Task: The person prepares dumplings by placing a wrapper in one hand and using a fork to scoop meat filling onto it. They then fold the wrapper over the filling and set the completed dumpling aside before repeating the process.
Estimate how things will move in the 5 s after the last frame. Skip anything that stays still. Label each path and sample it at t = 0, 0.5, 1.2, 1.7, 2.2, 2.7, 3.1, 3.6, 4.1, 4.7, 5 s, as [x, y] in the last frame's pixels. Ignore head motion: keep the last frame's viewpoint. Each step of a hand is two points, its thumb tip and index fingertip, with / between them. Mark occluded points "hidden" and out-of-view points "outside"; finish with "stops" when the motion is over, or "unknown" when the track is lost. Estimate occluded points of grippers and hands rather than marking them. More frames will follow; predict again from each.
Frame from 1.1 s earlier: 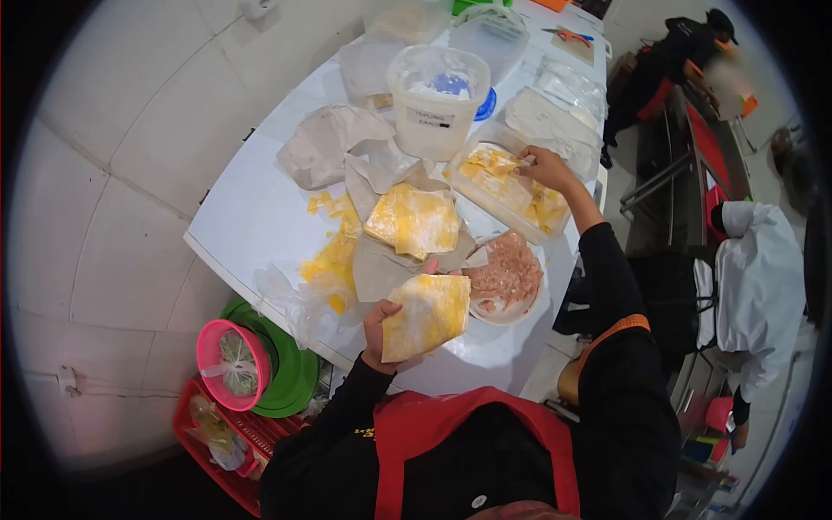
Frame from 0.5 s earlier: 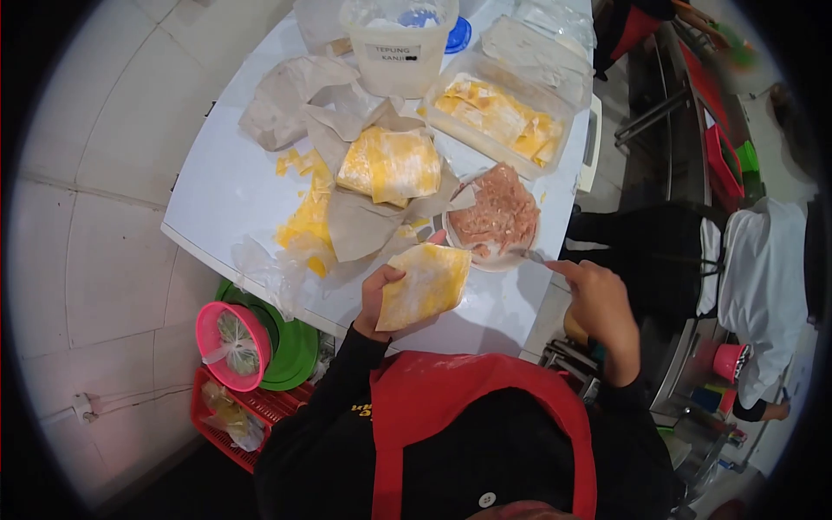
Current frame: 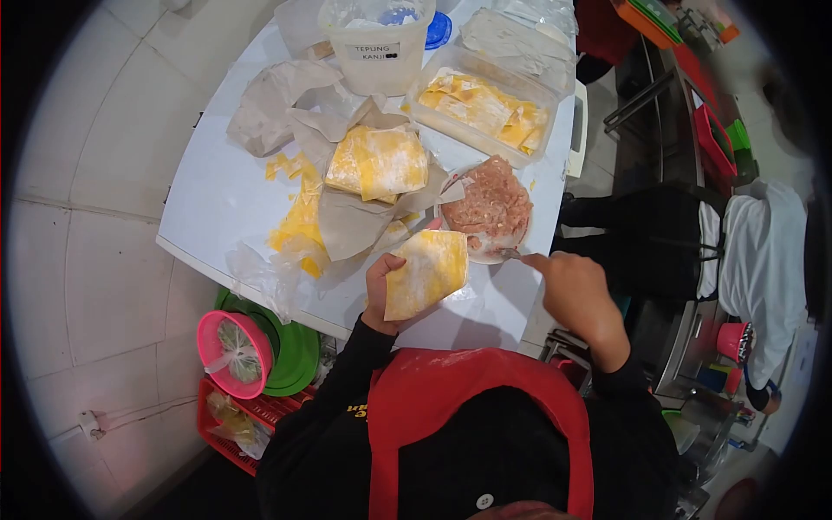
metal fork: [517, 256] [524, 240] [501, 266] [525, 256] [444, 239] [432, 213] [433, 199] [483, 167] [462, 76] [544, 242] [524, 248]
stack of yellow dumpling wrappers: [425, 273] [427, 275] [422, 289] [408, 293] [400, 285] [400, 283] [403, 273] [411, 259] [365, 250] [417, 278] [425, 277]
yellow dumpling wrapper: [425, 273] [426, 275] [421, 288] [407, 292] [399, 278] [401, 276] [402, 266] [445, 213] [458, 99] [468, 103] [468, 103]
left hand: [399, 260]/[439, 225] [399, 261]/[440, 229] [381, 270]/[425, 256] [372, 274]/[417, 254] [380, 268]/[420, 220] [383, 271]/[421, 222] [383, 261]/[422, 217] [375, 230]/[419, 203] [326, 244]/[362, 199] [388, 261]/[433, 232] [400, 260]/[442, 232]
right hand: [553, 281]/[529, 257] [559, 273]/[536, 251] [548, 276]/[520, 266] [561, 256]/[542, 245] [442, 255]/[441, 249] [433, 264]/[446, 248] [427, 253]/[438, 233] [485, 189]/[482, 173] [481, 100]/[485, 92] [575, 265]/[559, 247] [550, 281]/[533, 258]

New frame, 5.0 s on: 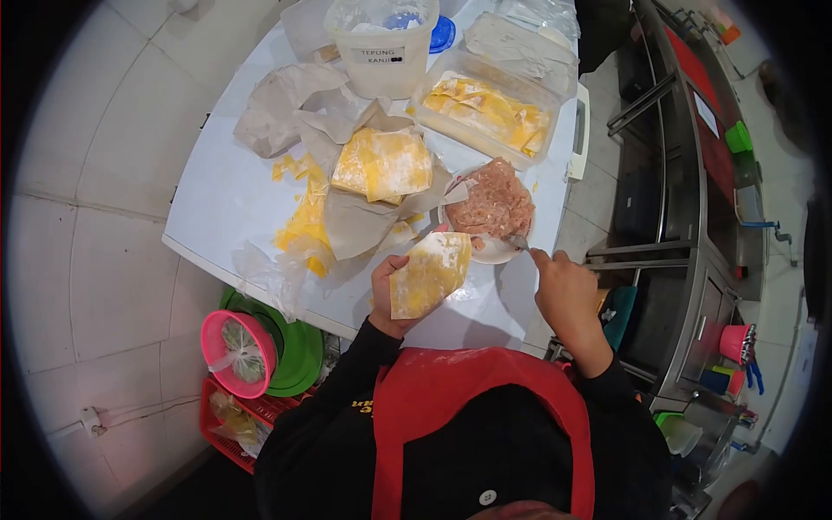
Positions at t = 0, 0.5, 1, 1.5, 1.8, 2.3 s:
metal fork: [525, 247] [513, 261] [536, 242] [528, 276] [528, 276] [548, 227]
stack of yellow dumpling wrappers: [429, 274] [427, 274] [427, 274] [432, 284] [432, 291] [436, 290]
left hand: [405, 258]/[445, 231] [401, 257]/[442, 229] [401, 258]/[443, 231] [398, 264]/[441, 252] [402, 270]/[442, 265] [402, 264]/[445, 254]
right hand: [552, 278]/[535, 257] [548, 284]/[530, 264] [562, 268]/[545, 252] [561, 282]/[537, 273] [569, 278]/[547, 272] [551, 265]/[544, 255]

